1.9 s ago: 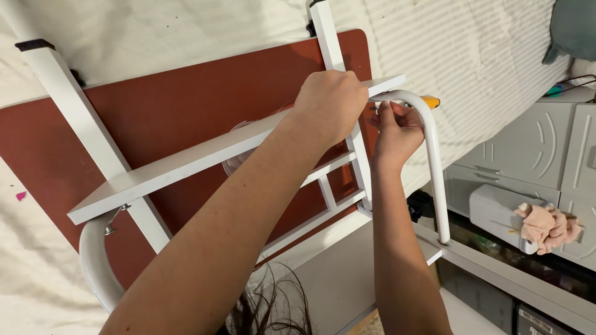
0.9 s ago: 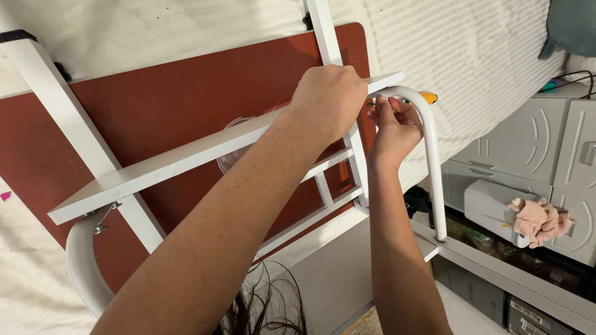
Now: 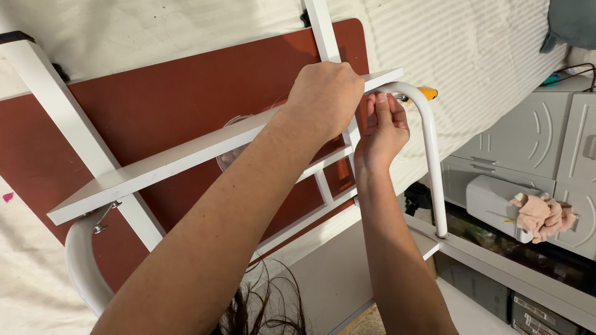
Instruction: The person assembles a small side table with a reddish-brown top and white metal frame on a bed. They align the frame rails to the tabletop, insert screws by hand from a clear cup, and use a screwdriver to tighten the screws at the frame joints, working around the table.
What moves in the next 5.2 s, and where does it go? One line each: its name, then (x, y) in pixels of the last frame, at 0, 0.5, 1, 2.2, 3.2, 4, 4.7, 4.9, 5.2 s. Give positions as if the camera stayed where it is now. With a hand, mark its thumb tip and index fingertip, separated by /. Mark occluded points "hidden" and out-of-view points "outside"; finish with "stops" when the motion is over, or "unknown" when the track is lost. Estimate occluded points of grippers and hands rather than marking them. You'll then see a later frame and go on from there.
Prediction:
white shelf board: (229, 140) (226, 141) (225, 142) (218, 140) (210, 139) (199, 136) (236, 132) (236, 134) (236, 129)
small silver screw: (381, 92) (383, 95) (384, 96) (384, 101) (395, 105) stops
left hand: (335, 99)/(336, 103) (334, 100)/(338, 100) (328, 100)/(331, 104) (323, 101)/(336, 91) (314, 100)/(332, 83) (302, 112)/(304, 78) (289, 100)/(297, 76) stops
right hand: (384, 97)/(385, 97) (387, 94)/(378, 98) (382, 97)/(368, 105) (376, 99)/(365, 111) (253, 148)/(252, 141) (291, 129)/(298, 123) (321, 103)/(319, 105) (316, 99)/(322, 101) (319, 105)/(315, 102)

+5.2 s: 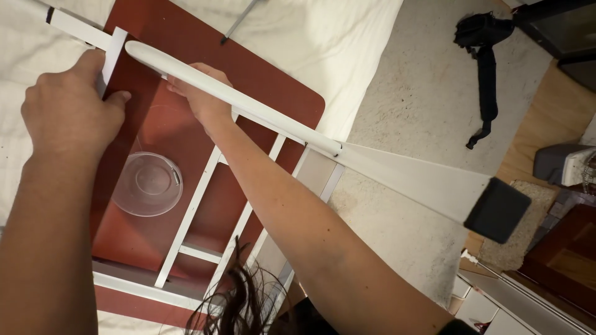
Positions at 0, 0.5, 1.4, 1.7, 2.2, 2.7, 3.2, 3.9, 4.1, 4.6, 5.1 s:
white shelf board: (101, 163) (99, 163) (99, 166) (100, 167) (86, 191) (132, 173) (146, 165) stops
left hand: (123, 99)/(102, 71) (123, 100)/(103, 67) (122, 100)/(99, 68) (124, 99)/(101, 64) (146, 91)/(149, 69) (164, 47)/(163, 43) (173, 37)/(171, 33) (174, 38)/(171, 35) (175, 40)/(172, 38) (170, 41)/(171, 36) (170, 37)/(168, 33)
right hand: (169, 72)/(169, 70) (172, 68)/(166, 74) (175, 68)/(166, 84) (173, 65)/(167, 86) (194, 55)/(197, 53) (203, 31)/(207, 30) (207, 24)/(218, 24) (214, 23)/(219, 22) (218, 23)/(218, 23) (214, 33)/(213, 17) (208, 37)/(214, 25)

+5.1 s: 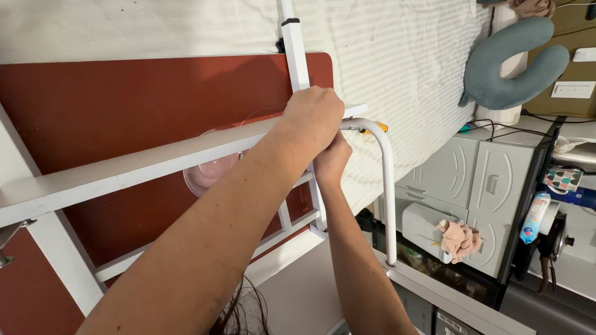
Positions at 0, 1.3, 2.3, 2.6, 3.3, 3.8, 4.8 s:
orange-handled screwdriver: (377, 128) (377, 128) (377, 128) (377, 128) (338, 131) (337, 151) (369, 277)
white shelf board: (184, 156) (187, 154) (175, 137) (166, 124) (201, 133) (204, 133) (135, 122)
left hand: (318, 126)/(319, 124) (323, 132)/(316, 122) (281, 125)/(280, 112) (265, 120)/(264, 107) (277, 122)/(273, 105) (282, 128)/(285, 104) (266, 111)/(280, 93)
right hand: (315, 134)/(321, 131) (317, 135)/(320, 135) (319, 206)/(318, 199) outside (349, 143)/(349, 125) (339, 165)/(341, 157) (373, 309)/(378, 281)

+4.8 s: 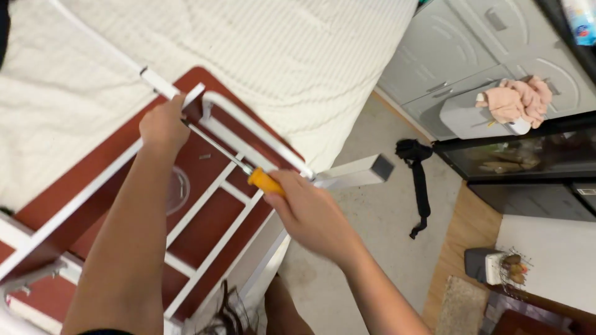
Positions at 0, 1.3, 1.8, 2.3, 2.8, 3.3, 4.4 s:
orange-handled screwdriver: (251, 174) (255, 152) (253, 155) (259, 160) (258, 160) (262, 146) (260, 156)
white shelf board: (101, 181) (107, 181) (119, 172) (121, 172) (120, 175) (127, 166) (123, 170)
right hand: (271, 195)/(273, 174) (262, 166)/(263, 149) (255, 168)/(258, 164) (258, 146)/(264, 161) (246, 159)/(251, 166) (254, 149)/(264, 149) (254, 145)/(261, 154)

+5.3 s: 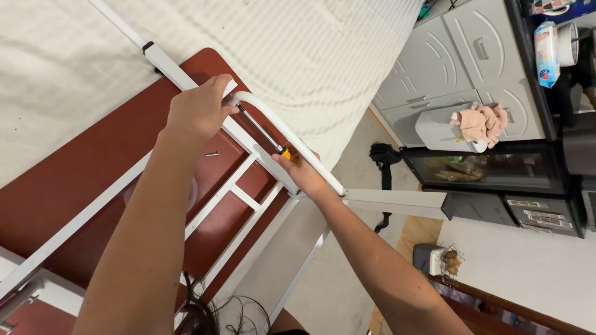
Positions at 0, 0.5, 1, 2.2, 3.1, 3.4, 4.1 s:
orange-handled screwdriver: (283, 152) (278, 159) (275, 162) (270, 158) (265, 150) (264, 151) (266, 145)
white shelf board: (116, 186) (122, 179) (120, 181) (102, 187) (89, 177) (87, 174) (85, 182)
left hand: (234, 108)/(224, 85) (236, 101)/(218, 91) (219, 109)/(224, 86) (205, 108)/(216, 92) (195, 114)/(204, 87) stops
right hand: (273, 155)/(284, 148) (267, 160)/(280, 159) (274, 146)/(268, 164) (260, 161)/(273, 157) (258, 146)/(257, 148) (252, 143)/(254, 144) (252, 134)/(258, 141)

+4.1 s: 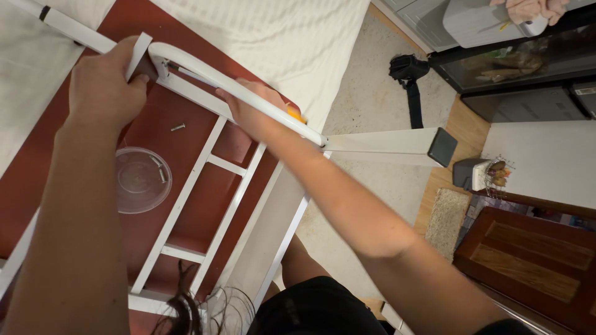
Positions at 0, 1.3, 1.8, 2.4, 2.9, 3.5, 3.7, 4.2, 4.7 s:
orange-handled screwdriver: (237, 96) (243, 90) (240, 98) (242, 94) (247, 89) (237, 90) (236, 112) (233, 113) (236, 109)
white shelf board: (51, 184) (70, 187) (70, 185) (70, 185) (88, 174) (78, 180) stops
left hand: (143, 78)/(140, 39) (150, 73)/(136, 69) (142, 66)/(137, 62) (143, 66)/(139, 61) (157, 57)/(153, 56) (153, 64)/(144, 55) (149, 65)/(142, 60) stops
right hand: (215, 88)/(228, 93) (224, 85)/(225, 80) (216, 88)/(220, 84) (215, 84)/(224, 93) (221, 76)/(226, 73) (213, 81)/(223, 89) (208, 84)/(222, 103) (203, 81)/(213, 102) (204, 82)/(211, 100)

